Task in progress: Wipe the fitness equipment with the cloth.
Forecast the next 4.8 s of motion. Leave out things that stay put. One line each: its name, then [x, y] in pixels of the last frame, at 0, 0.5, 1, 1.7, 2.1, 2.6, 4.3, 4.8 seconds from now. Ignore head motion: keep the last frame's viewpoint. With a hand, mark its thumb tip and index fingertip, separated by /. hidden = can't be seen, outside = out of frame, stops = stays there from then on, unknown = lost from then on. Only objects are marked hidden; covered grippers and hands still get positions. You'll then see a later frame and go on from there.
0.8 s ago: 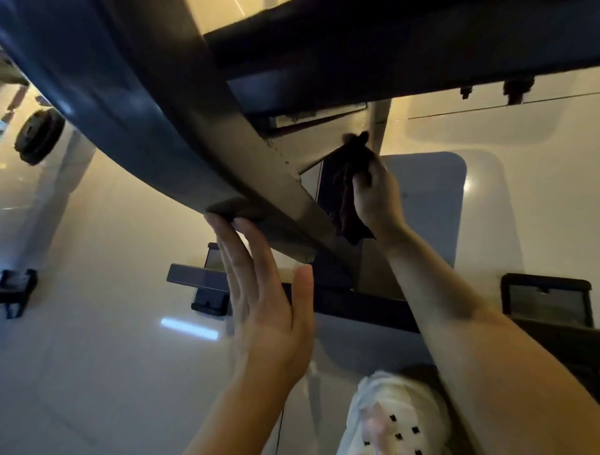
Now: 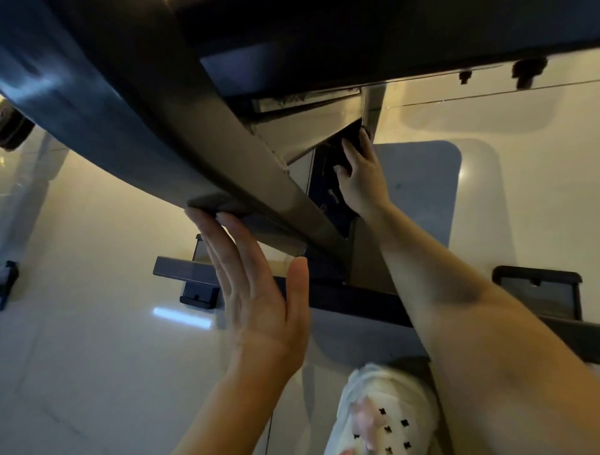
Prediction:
dark brown cloth: [336, 178] [357, 163] [349, 242] [346, 240] [307, 273] [47, 15] hidden outside
left hand: [303, 252]/[218, 210] [316, 239]/[222, 213] [313, 239]/[227, 209] [305, 264]/[225, 212] [245, 333]/[203, 271] [137, 387]/[91, 310] outside unknown
right hand: [336, 164]/[345, 138] [344, 143]/[365, 108] [346, 226]/[354, 196] [350, 207]/[351, 196] [303, 268]/[326, 225] [120, 144]/outside unknown

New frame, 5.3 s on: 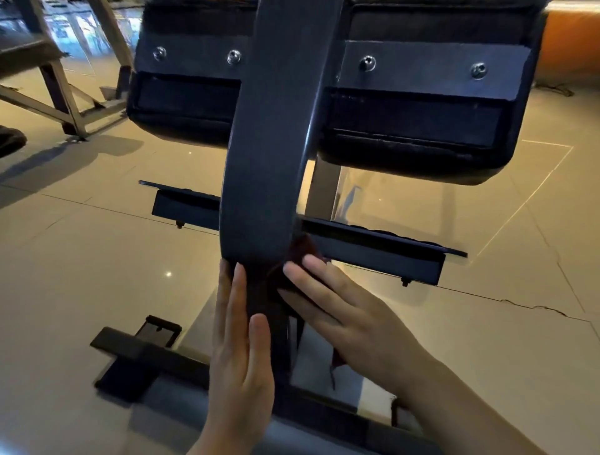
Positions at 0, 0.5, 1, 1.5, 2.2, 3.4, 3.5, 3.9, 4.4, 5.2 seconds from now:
dark brown cloth: [305, 263] [425, 279] hidden hidden outside hidden outside outside outside outside
left hand: [233, 338]/[213, 280] [323, 321]/[298, 266] unknown
right hand: [324, 300]/[288, 278] [459, 327]/[427, 279] unknown

